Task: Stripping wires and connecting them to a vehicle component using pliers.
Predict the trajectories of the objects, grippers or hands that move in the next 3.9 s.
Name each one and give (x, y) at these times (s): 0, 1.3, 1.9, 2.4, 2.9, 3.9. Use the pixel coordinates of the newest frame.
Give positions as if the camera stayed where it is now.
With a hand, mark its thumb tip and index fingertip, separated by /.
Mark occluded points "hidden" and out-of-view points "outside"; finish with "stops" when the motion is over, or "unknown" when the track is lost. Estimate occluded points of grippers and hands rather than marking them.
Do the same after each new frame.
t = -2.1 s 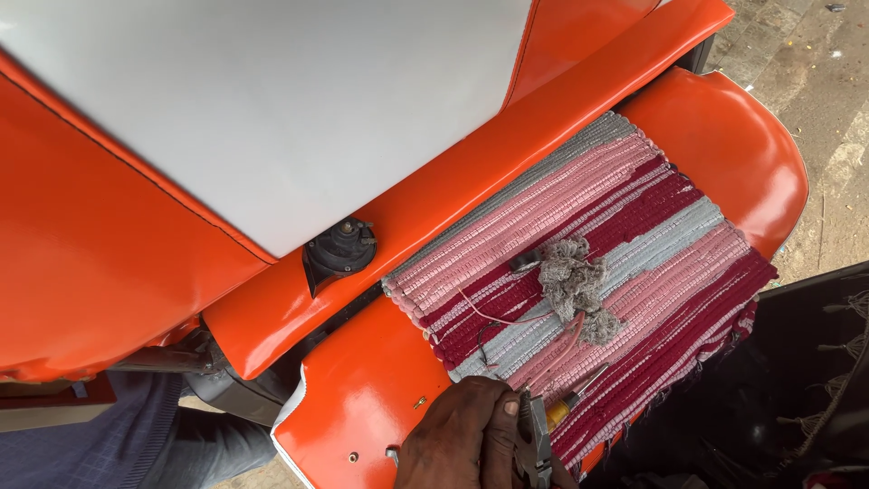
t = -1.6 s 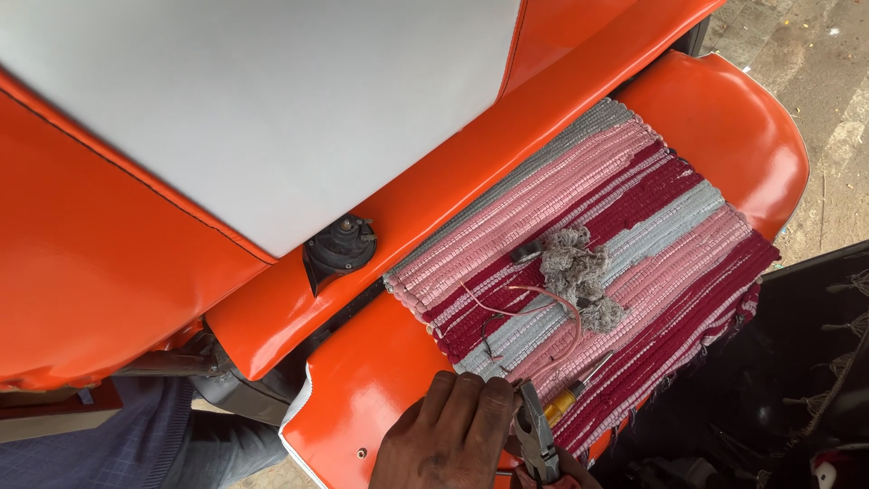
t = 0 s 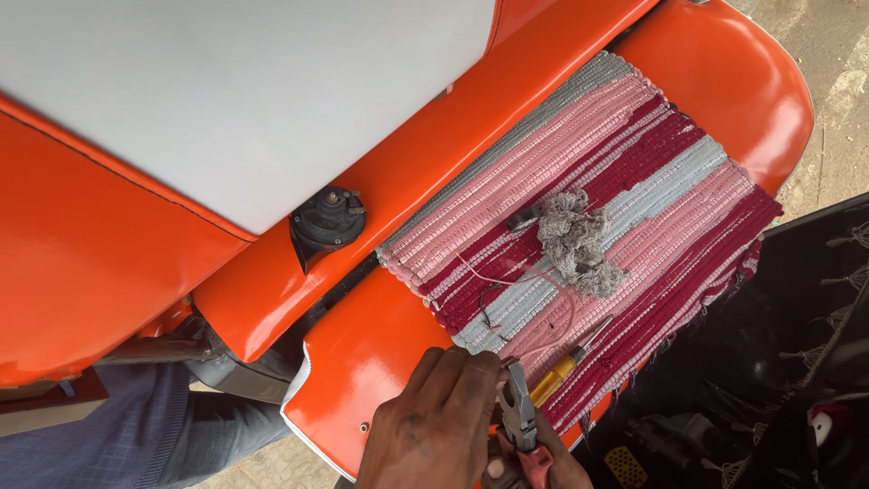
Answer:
red-handled pliers: (524, 435) (550, 430) (558, 440) (560, 443) (570, 444) (570, 441)
thick pink wire: (572, 312) (623, 326) (633, 341) (616, 346) (615, 345) (614, 327)
left hand: (493, 416)/(490, 367) (503, 379)/(519, 410) (511, 395)/(524, 425) (497, 383)/(510, 409) (503, 391)/(512, 410) (502, 390)/(522, 411)
right hand: (532, 423)/(512, 407) (524, 422)/(534, 382) (535, 411)/(548, 393) (534, 445)/(529, 399) (554, 443)/(548, 406) (547, 444)/(534, 401)

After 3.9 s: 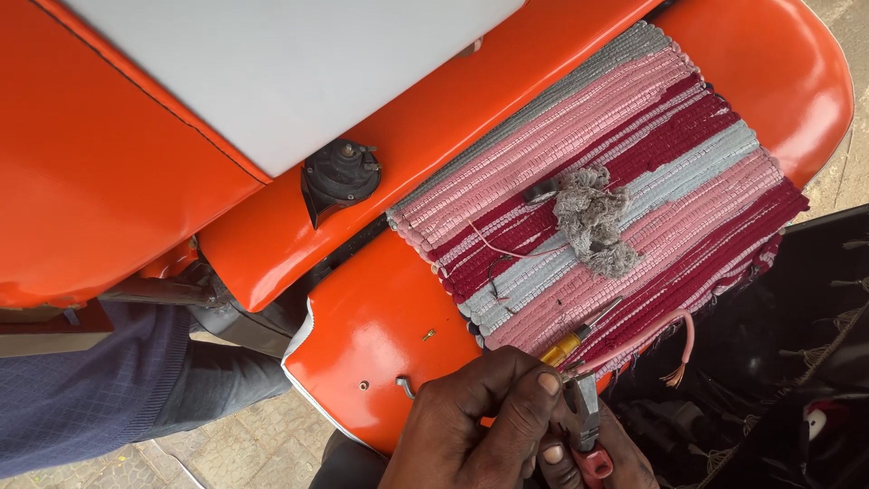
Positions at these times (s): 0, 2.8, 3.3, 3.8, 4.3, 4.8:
red-handled pliers: (587, 435) hidden hidden (583, 461) (583, 452) (592, 448)
thick pink wire: (659, 326) (620, 342) (601, 340) (605, 314) (583, 293) (593, 289)
left hand: (543, 380)/(559, 404) (559, 417)/(561, 426) (552, 420)/(546, 423) (548, 423)/(526, 404) (543, 432)/(521, 384) (544, 423)/(522, 385)

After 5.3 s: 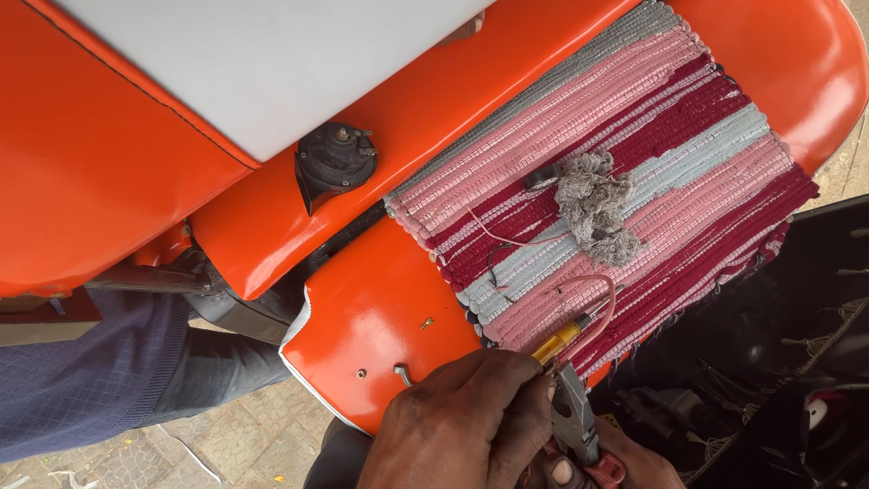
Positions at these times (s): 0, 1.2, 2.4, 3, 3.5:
thick pink wire: (612, 297) (624, 331) (597, 304) stops
left hand: (540, 399)/(528, 379) (548, 395)/(542, 404) (536, 407)/(520, 387) stops
right hand: (563, 452)/(563, 405) (564, 449)/(575, 408) (562, 461)/(564, 438) (568, 465)/(572, 413) (576, 467)/(577, 420)

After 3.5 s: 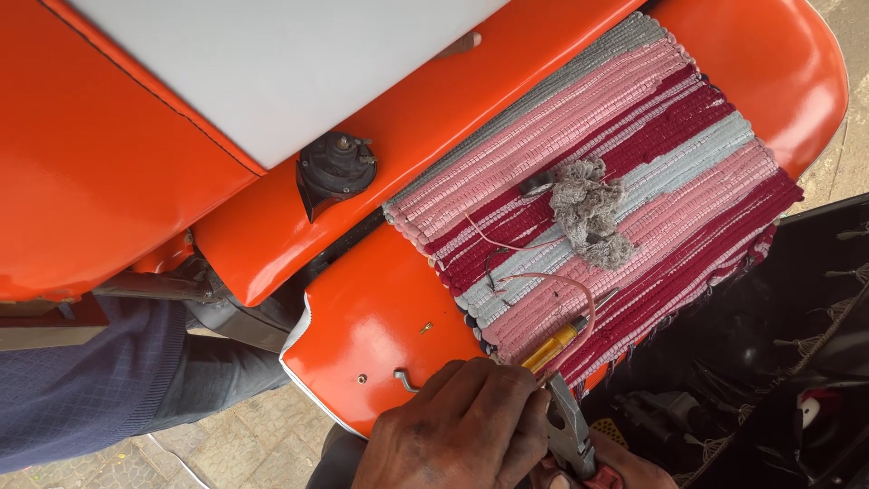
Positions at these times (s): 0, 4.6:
red-handled pliers: (577, 447) (576, 333)
thick pink wire: (591, 300) (630, 379)
left hand: (539, 406)/(519, 386) (420, 207)/(371, 149)
right hand: (572, 466)/(573, 419) (664, 396)/(659, 382)

